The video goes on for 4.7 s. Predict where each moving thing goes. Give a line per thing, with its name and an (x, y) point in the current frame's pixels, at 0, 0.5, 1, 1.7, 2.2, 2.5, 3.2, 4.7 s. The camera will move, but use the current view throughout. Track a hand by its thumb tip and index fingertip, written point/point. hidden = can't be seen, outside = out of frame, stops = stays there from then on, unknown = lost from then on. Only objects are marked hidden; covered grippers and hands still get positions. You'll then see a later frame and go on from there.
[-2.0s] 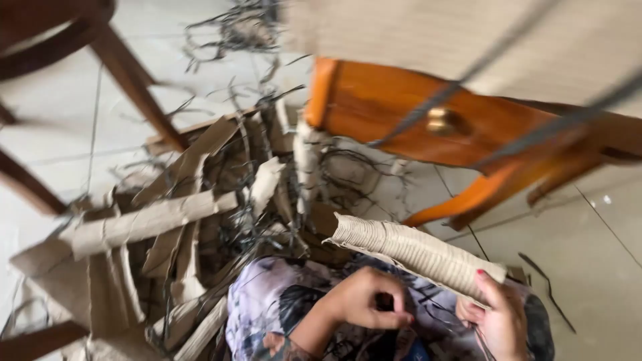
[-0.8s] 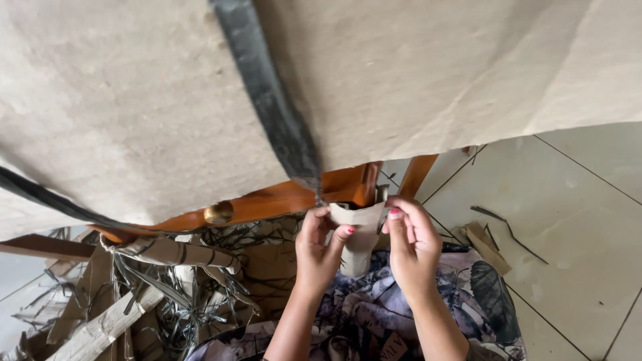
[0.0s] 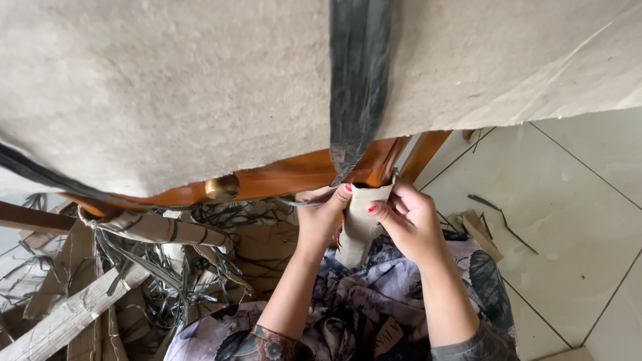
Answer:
curled cardboard strip: (360, 223) (360, 224) (361, 224) (372, 192) (369, 190) (362, 226) stops
gray raffia string: (313, 201) (312, 245) (396, 211) (401, 226) (391, 216) (386, 213) (385, 205) (377, 203)
left hand: (350, 191)/(349, 192) (350, 214)/(345, 218) (387, 224)/(384, 208) (386, 215)/(398, 205) (387, 213)/(393, 207) (380, 209)/(388, 210) (375, 213)/(384, 220) (364, 202)/(370, 211)
right hand: (363, 200)/(368, 180) (365, 200)/(399, 182) (383, 200)/(387, 200) (398, 240)/(401, 242) (400, 211)/(401, 206) (385, 213)/(388, 209) (388, 213)/(387, 209) (417, 212)/(421, 215)

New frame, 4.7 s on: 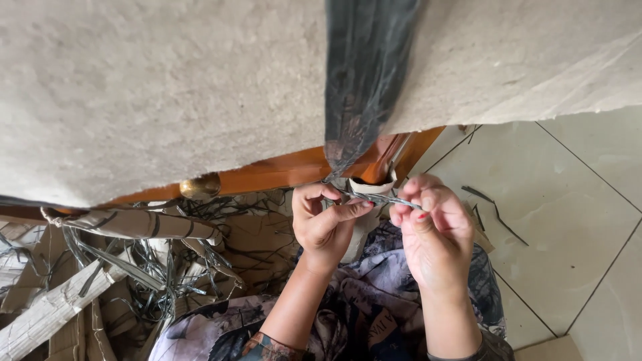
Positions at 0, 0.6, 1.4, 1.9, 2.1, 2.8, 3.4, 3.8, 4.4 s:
gray raffia string: (376, 199) (385, 202) (378, 197) (370, 200) (374, 201) (394, 195) (386, 212) (370, 208) (370, 202)
left hand: (363, 197)/(369, 206) (361, 196)/(358, 203) (357, 205)/(352, 217) (362, 201)/(352, 195) (378, 202)/(370, 197) (369, 202)/(375, 212) (378, 207)/(380, 202) (376, 210)/(381, 203) (372, 204)/(375, 187)
right hand: (418, 208)/(423, 212) (440, 232)/(430, 241) (391, 187)/(398, 196) (393, 188)/(388, 199) (391, 188)/(384, 200) (411, 209)/(411, 216) (374, 281)/(371, 260) (392, 214)/(395, 209) (393, 200)/(383, 204)

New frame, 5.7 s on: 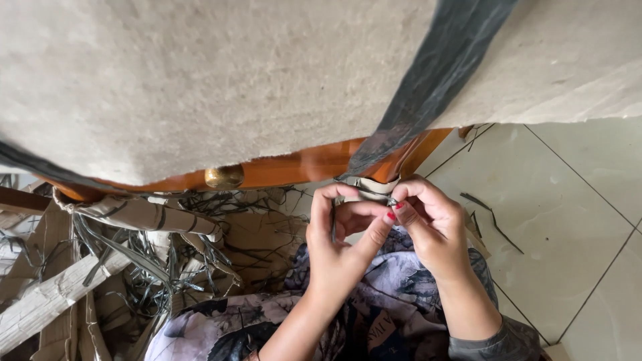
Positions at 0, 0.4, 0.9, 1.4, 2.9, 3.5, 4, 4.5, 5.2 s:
gray raffia string: hidden hidden hidden hidden hidden (416, 193) (406, 196) (398, 196) (355, 200)
left hand: (390, 220)/(359, 200) (387, 208)/(349, 181) (384, 219)/(345, 207) (362, 205)/(323, 211) (285, 244)/(289, 234) (380, 240)/(350, 182) (369, 219)/(355, 188) (356, 197)/(352, 174) (354, 204)/(339, 207)
right hand: (395, 206)/(394, 205) (393, 201)/(389, 207) (392, 210)/(395, 208) (405, 184)/(420, 209) (336, 293)/(338, 293) (400, 200)/(397, 194) (384, 214)/(381, 215) (367, 207)/(367, 209) (370, 204)/(382, 204)

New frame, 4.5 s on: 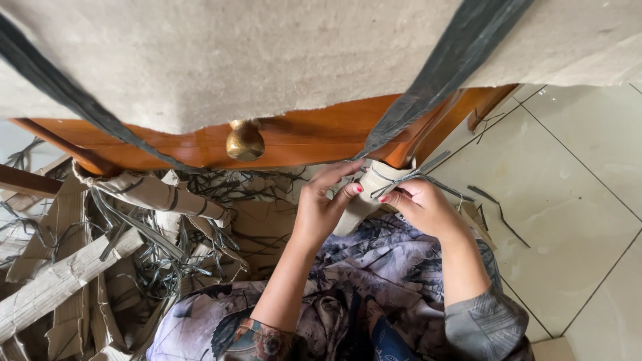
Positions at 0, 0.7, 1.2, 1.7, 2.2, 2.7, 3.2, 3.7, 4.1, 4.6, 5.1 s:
gray raffia string: (406, 183) (363, 186) (384, 207) (399, 202) (387, 218) (376, 205) (378, 200) (383, 200) (377, 197) (385, 198) (391, 205)
left hand: (364, 183)/(361, 159) (362, 189)/(347, 192) (384, 216)/(387, 219) (386, 221)/(394, 205) (379, 209)/(391, 208) (372, 197)/(377, 195) (364, 188)/(360, 184) (386, 207)/(382, 204) (337, 191)/(349, 208) (377, 204)/(386, 209) (386, 210)/(387, 206)
right hand: (374, 193)/(374, 195) (378, 190)/(389, 190) (383, 193)/(384, 202) (390, 225)/(392, 232) (411, 216)/(405, 201) (402, 205)/(387, 206) (397, 206)/(391, 213) (396, 207)/(389, 210) (412, 179)/(405, 189) (406, 179)/(403, 187) (408, 208)/(408, 208)

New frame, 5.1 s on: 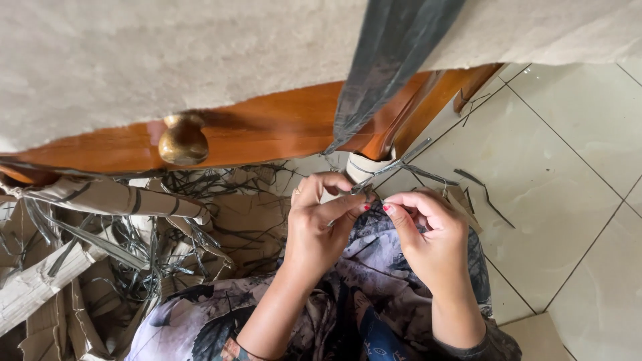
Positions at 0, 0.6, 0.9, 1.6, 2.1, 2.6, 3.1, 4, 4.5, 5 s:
gray raffia string: (371, 198) (369, 196) (361, 191) stops
left hand: (366, 203)/(367, 199) (370, 204)/(371, 196) (363, 200)/(366, 199) (348, 196)/(352, 190) (337, 210)/(336, 171) (358, 194)/(346, 161) (355, 199)/(346, 181) (361, 195)/(343, 159) (364, 202)/(334, 155) (353, 206)/(314, 152)
right hand: (389, 200)/(389, 200) (379, 208)/(379, 208) (385, 198)/(365, 195) (372, 196)/(362, 196) (370, 197)/(363, 197) (370, 193)/(363, 196) (367, 198)/(368, 198) (379, 194)/(374, 190) (370, 201)/(362, 198) (370, 203)/(367, 195)

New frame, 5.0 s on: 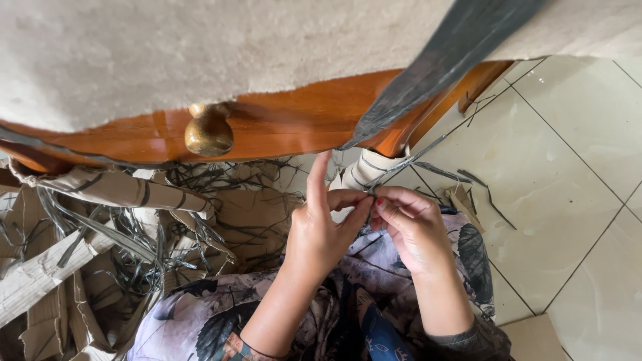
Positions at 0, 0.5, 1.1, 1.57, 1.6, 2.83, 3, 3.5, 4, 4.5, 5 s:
gray raffia string: hidden hidden hidden hidden hidden (399, 206) (374, 198) (350, 197) (331, 166) (314, 197) (338, 195)
left hand: (363, 205)/(326, 149) (345, 193)/(333, 166) (245, 210)/(255, 196) (255, 213)/(264, 198) (255, 214)/(264, 198) (360, 215)/(338, 181) (358, 198)/(340, 175) (353, 203)/(342, 166) (345, 185)/(312, 157) (337, 182)/(339, 178) (328, 210)/(332, 200)
right hand: (378, 202)/(375, 194) (397, 183)/(409, 175) (289, 241)/(287, 237) (277, 233)/(281, 231) (278, 232)/(281, 230) (409, 218)/(407, 206) (378, 216)/(379, 200) (352, 200)/(358, 198) (345, 196)/(342, 179) (350, 195)/(348, 179) (349, 196)/(369, 172)

